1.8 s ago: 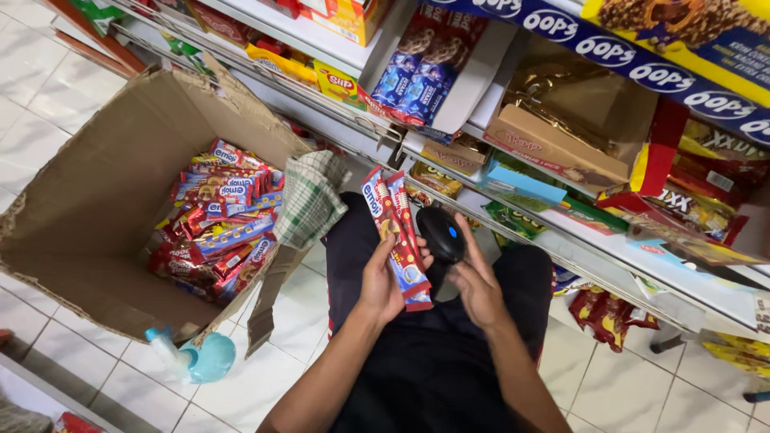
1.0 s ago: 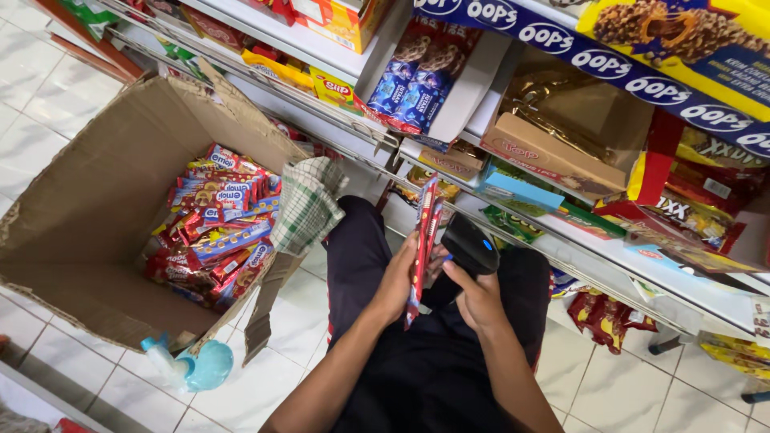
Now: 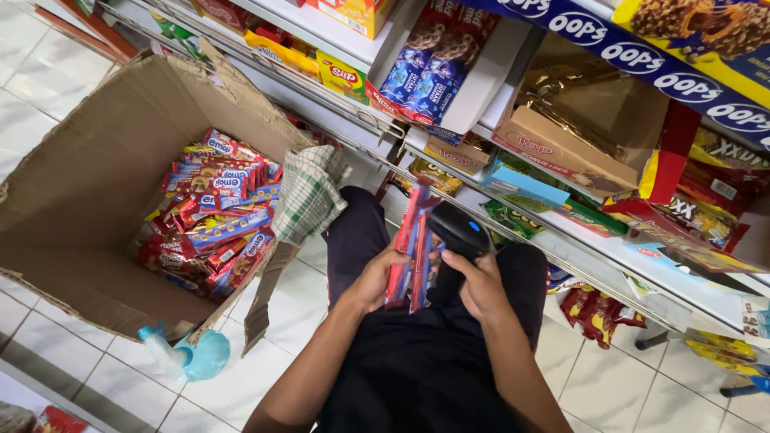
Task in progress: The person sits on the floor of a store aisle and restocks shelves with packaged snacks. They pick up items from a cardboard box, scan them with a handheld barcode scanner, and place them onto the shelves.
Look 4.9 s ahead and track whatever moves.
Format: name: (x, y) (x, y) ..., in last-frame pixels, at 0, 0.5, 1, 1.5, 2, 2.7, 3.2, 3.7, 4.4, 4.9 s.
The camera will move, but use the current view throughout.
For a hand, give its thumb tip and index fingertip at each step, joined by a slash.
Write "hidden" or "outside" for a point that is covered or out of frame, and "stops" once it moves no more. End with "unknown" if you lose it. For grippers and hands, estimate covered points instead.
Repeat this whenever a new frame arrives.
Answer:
black barcode scanner: (458, 232) (466, 228) (471, 230) (472, 224) (443, 248) (459, 237) (482, 226) (464, 239) (477, 246) (581, 239)
red and blue Emoji snack pack: (421, 259) (401, 233) (384, 226) (375, 238) (351, 228) (359, 224) (365, 233) (355, 228) (372, 228) (510, 283)
red and blue Emoji snack pack: (405, 243) (385, 240) (394, 240) (397, 228) (368, 209) (379, 212) (386, 219) (368, 211) (388, 213) (489, 311)
left hand: (406, 256)/(426, 230) (404, 239)/(411, 227) (409, 236)/(417, 241) (413, 240)/(420, 237) (386, 219)/(391, 206) (379, 210)/(391, 186) (403, 236)/(405, 213) (390, 220)/(380, 205) (410, 227)/(403, 214) (489, 290)/(519, 259)
right hand: (443, 254)/(441, 234) (447, 250)/(452, 228) (442, 249)/(453, 226) (442, 237)/(456, 218) (423, 269)/(429, 259) (424, 252)/(441, 226) (448, 244)/(462, 218) (443, 256)/(446, 242) (451, 262)/(453, 251) (535, 246)/(565, 224)

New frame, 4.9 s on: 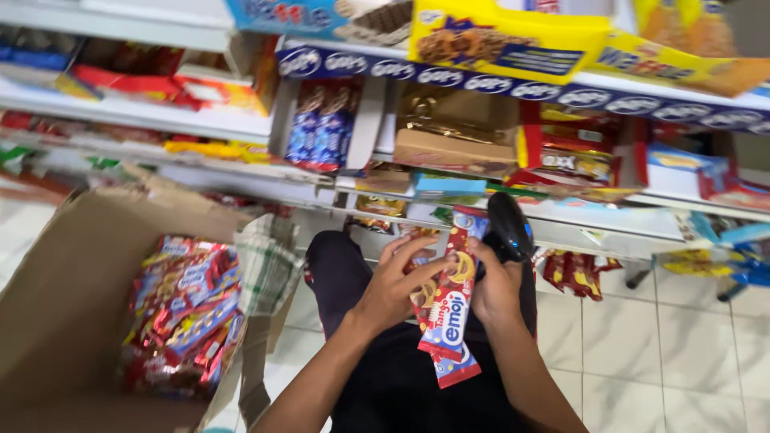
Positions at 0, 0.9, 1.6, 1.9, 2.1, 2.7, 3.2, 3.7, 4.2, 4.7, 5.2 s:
black barcode scanner: (509, 227) (719, 243) outside outside outside outside outside outside outside outside (403, 192)
red and blue Emoji snack pack: (455, 286) (664, 194) outside outside outside outside outside hidden hidden hidden hidden
red and blue Emoji snack pack: (440, 319) (658, 181) (728, 85) (722, 85) (742, 85) outside outside outside outside outside hidden
left hand: (439, 299)/(449, 263) (670, 228)/(672, 197) (705, 110)/(699, 81) (695, 111)/(690, 87) (704, 116)/(707, 89) outside outside outside outside (756, 107)/outside (356, 221)/(358, 210)
right hand: (472, 245)/(493, 218) (652, 243)/(678, 220) outside outside outside outside outside outside outside outside (377, 214)/(373, 197)

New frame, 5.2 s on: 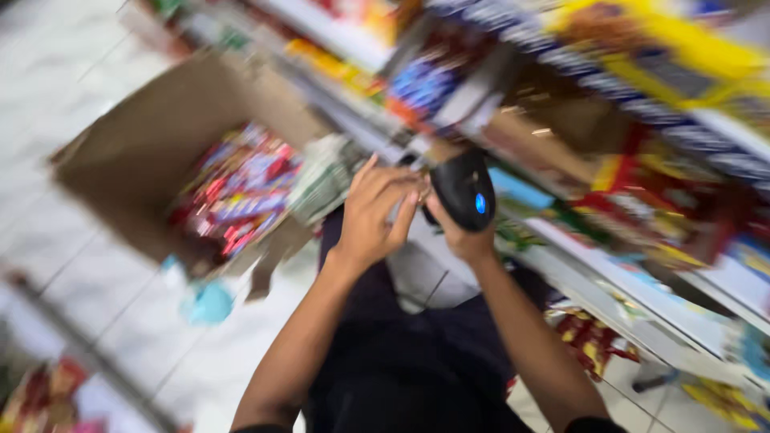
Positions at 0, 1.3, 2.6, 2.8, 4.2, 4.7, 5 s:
black barcode scanner: (463, 190) (251, 162) (266, 118) (275, 135) (329, 187) (349, 183) (341, 200)
bunch of red and blue Emoji snack packs: hidden hidden (211, 165) (230, 181) (251, 225) (250, 221) (271, 215)
red and blue Emoji snack pack: hidden hidden (221, 149) (240, 162) (259, 213) (265, 212) (292, 209)
green and white checked cloth: (325, 178) (325, 178) (325, 178) (325, 178) (325, 178) (325, 178) (313, 221)
left hand: (415, 196)/(422, 187) (251, 199)/(256, 177) (202, 121)/(197, 124) (213, 130)/(211, 134) (253, 209)/(268, 203) (262, 210)/(268, 207) (287, 213)/(290, 207)
right hand: (431, 200)/(434, 183) (242, 176)/(248, 176) (249, 148)/(251, 124) (253, 165)/(259, 145) (302, 202)/(313, 198) (322, 201)/(333, 193) (314, 224)/(318, 195)

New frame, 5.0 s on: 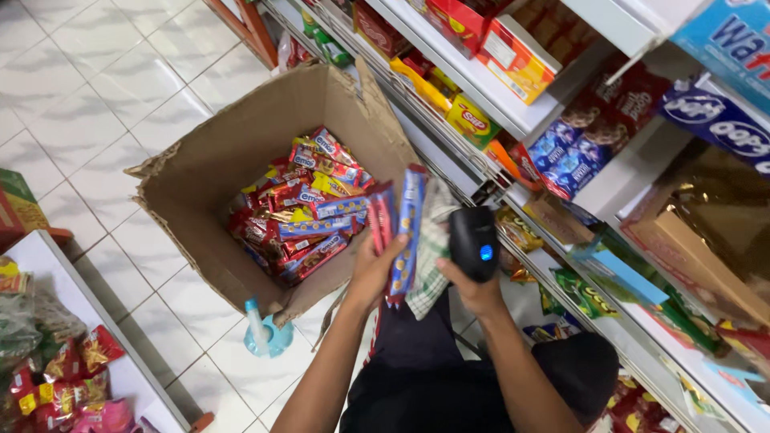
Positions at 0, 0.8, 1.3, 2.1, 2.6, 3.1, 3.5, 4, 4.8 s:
black barcode scanner: (474, 244) (498, 262) (483, 268) (480, 266) (484, 288) (477, 272) (472, 280) (466, 269) (478, 266)
bunch of red and blue Emoji snack packs: (384, 235) (405, 255) (422, 263) (426, 270) (417, 256) (423, 273) (429, 273) (432, 280) (422, 261)
red and blue Emoji snack pack: (407, 233) (435, 249) (449, 249) hidden hidden hidden hidden hidden hidden
green and white checked cloth: (430, 253) (463, 280) (464, 262) (464, 262) (458, 280) (461, 281) (461, 261) (458, 272) (452, 291)
left hand: (403, 237)/(402, 229) (433, 257)/(430, 235) (436, 258)/(443, 243) (432, 251)/(448, 245) (437, 250)/(429, 233) (432, 256)/(431, 248) (432, 244)/(445, 239) (420, 249)/(440, 226) (425, 242)/(438, 229)
right hand: (439, 263)/(448, 232) (462, 274)/(477, 262) (457, 278)/(470, 261) (456, 276)/(471, 257) (456, 301)/(471, 273) (456, 290)/(471, 265) (455, 293)/(463, 266) (442, 283)/(459, 257) (453, 288)/(464, 267)

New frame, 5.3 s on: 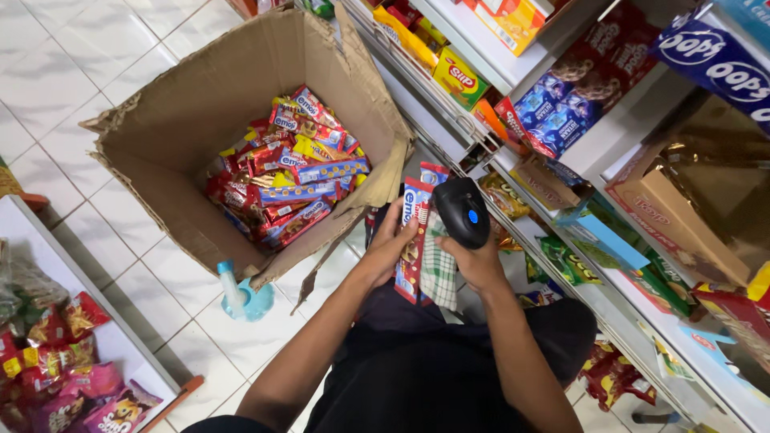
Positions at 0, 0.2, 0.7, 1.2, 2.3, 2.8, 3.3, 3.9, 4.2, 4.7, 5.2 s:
black barcode scanner: (462, 213) (474, 206) (448, 224) (499, 158) (439, 158) (465, 206) (549, 270) (598, 321) (613, 324) (614, 315) (594, 307)
bunch of red and blue Emoji snack packs: (411, 241) (414, 245) (400, 234) (333, 223) (353, 224) (383, 222) (485, 241) (530, 290) (533, 306) (526, 316) (520, 297)
red and blue Emoji snack pack: hidden hidden hidden hidden hidden hidden (503, 260) (565, 299) (568, 299) (562, 317) (550, 322)
green and white checked cloth: (439, 259) (445, 262) (447, 267) (421, 193) (396, 168) (407, 176) stops
left hand: (416, 219)/(415, 199) (420, 229)/(402, 191) (408, 207)/(402, 194) (324, 196)/(333, 196) (355, 197)/(363, 196) (404, 201)/(402, 196) (506, 254)/(500, 226) (553, 292)/(551, 271) (561, 302)/(562, 286) (558, 298)/(562, 289) (547, 274)/(549, 270)
right hand: (438, 242)/(449, 211) (447, 234)/(454, 206) (431, 252)/(437, 232) (451, 189)/(461, 154) (417, 176)/(427, 167) (435, 218)/(443, 204) (507, 271)/(525, 261) (561, 310)/(582, 309) (574, 318)/(593, 304) (570, 313)/(585, 301) (555, 311)/(567, 297)

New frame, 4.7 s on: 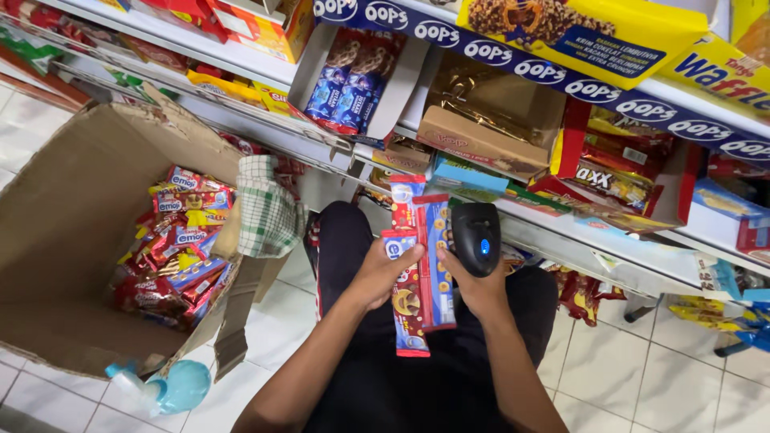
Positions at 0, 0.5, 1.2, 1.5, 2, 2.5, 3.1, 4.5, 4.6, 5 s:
black barcode scanner: (475, 238) (463, 240) (484, 231) (497, 239) (475, 259) (507, 239) (619, 269) outside outside outside
bunch of red and blue Emoji snack packs: (407, 277) (400, 262) (405, 272) (405, 257) (400, 250) (414, 276) (472, 254) (684, 133) (673, 128) (664, 136)
red and blue Emoji snack pack: (437, 262) (434, 271) (394, 217) (371, 221) (373, 219) (413, 218) (523, 211) outside outside outside
left hand: (421, 248)/(428, 238) (408, 232)/(416, 227) (415, 243)/(410, 229) (407, 235)/(403, 225) (408, 232)/(407, 228) (431, 246)/(430, 240) (487, 257)/(492, 222) (738, 140)/(710, 122) (719, 135)/(687, 126) (718, 133)/(690, 125)
right hand: (441, 255)/(451, 238) (433, 260)/(442, 242) (452, 250)/(458, 231) (466, 252)/(469, 244) (455, 280)/(452, 277) (467, 249)/(480, 232) (570, 259)/(601, 246) outside outside outside

